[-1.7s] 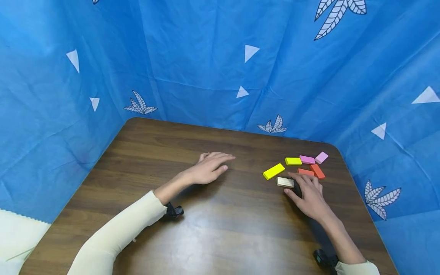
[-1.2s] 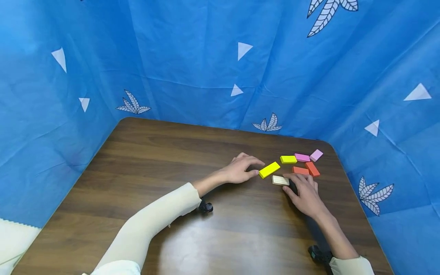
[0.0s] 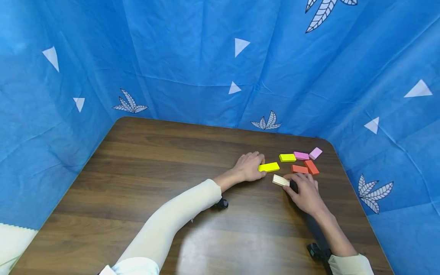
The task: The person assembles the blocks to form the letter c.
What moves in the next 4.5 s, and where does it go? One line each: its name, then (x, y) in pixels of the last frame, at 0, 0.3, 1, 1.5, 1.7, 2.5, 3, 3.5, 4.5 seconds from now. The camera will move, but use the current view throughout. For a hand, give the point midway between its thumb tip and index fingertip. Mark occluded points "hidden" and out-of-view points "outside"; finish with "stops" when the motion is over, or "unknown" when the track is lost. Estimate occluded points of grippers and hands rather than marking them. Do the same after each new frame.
long yellow block: (269, 167) (268, 167) (256, 165) (238, 160) (232, 158) (209, 158) (193, 156) (184, 158) (180, 166)
cream block: (281, 180) (281, 180) (279, 177) (272, 173) (267, 171) (252, 165) (243, 161) (230, 158) (220, 158)
left hand: (264, 170) (263, 170) (251, 168) (234, 164) (227, 161) (203, 162) (187, 160) (178, 164) (174, 168)
right hand: (285, 185) (285, 185) (283, 182) (276, 176) (271, 174) (255, 168) (246, 164) (232, 160) (222, 160)

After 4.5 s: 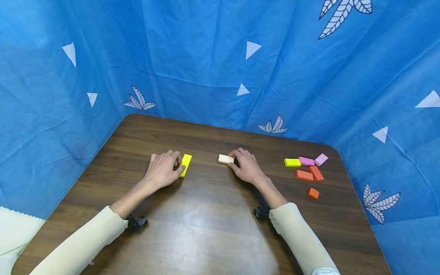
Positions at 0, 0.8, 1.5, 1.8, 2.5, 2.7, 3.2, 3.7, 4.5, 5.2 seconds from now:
cream block: (226, 159) (221, 158) (216, 156) (214, 154) (207, 152) (206, 152) (202, 151) stops
right hand: (228, 161) (223, 159) (217, 156) (215, 154) (208, 151) (207, 151) (203, 150) stops

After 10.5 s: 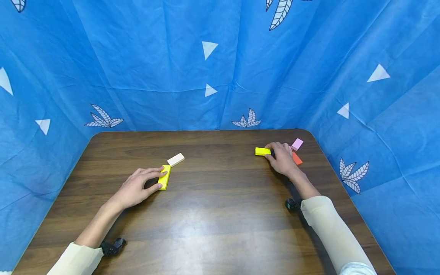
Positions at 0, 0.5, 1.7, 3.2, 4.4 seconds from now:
short yellow block: (263, 151) (256, 152) (238, 152) (215, 153) (201, 153)
right hand: (267, 152) (260, 152) (241, 152) (218, 153) (202, 153)

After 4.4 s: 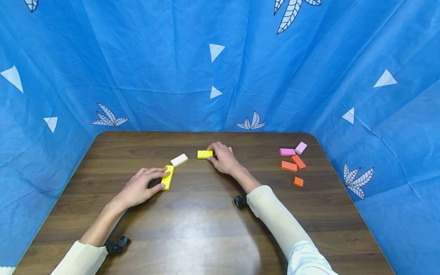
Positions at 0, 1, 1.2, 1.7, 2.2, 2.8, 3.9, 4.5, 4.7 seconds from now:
short yellow block: (205, 154) (197, 155) stops
right hand: (206, 154) (198, 156) (197, 156) (197, 156) (208, 158) (242, 167) (292, 171) stops

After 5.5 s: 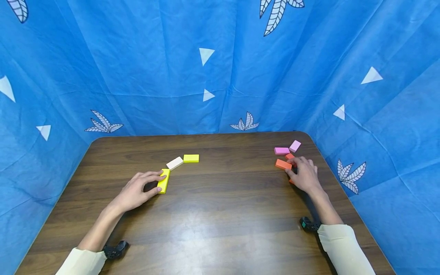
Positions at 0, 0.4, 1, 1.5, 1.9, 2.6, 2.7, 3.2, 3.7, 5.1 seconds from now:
orange rectangular block: (283, 164) (280, 164) (273, 164) (267, 164) (261, 164) (251, 164) (249, 164) (241, 163) (233, 162) (214, 160)
right hand: (289, 167) (286, 167) (278, 166) (272, 167) (266, 167) (254, 166) (253, 166) (245, 165) (237, 163) (216, 161)

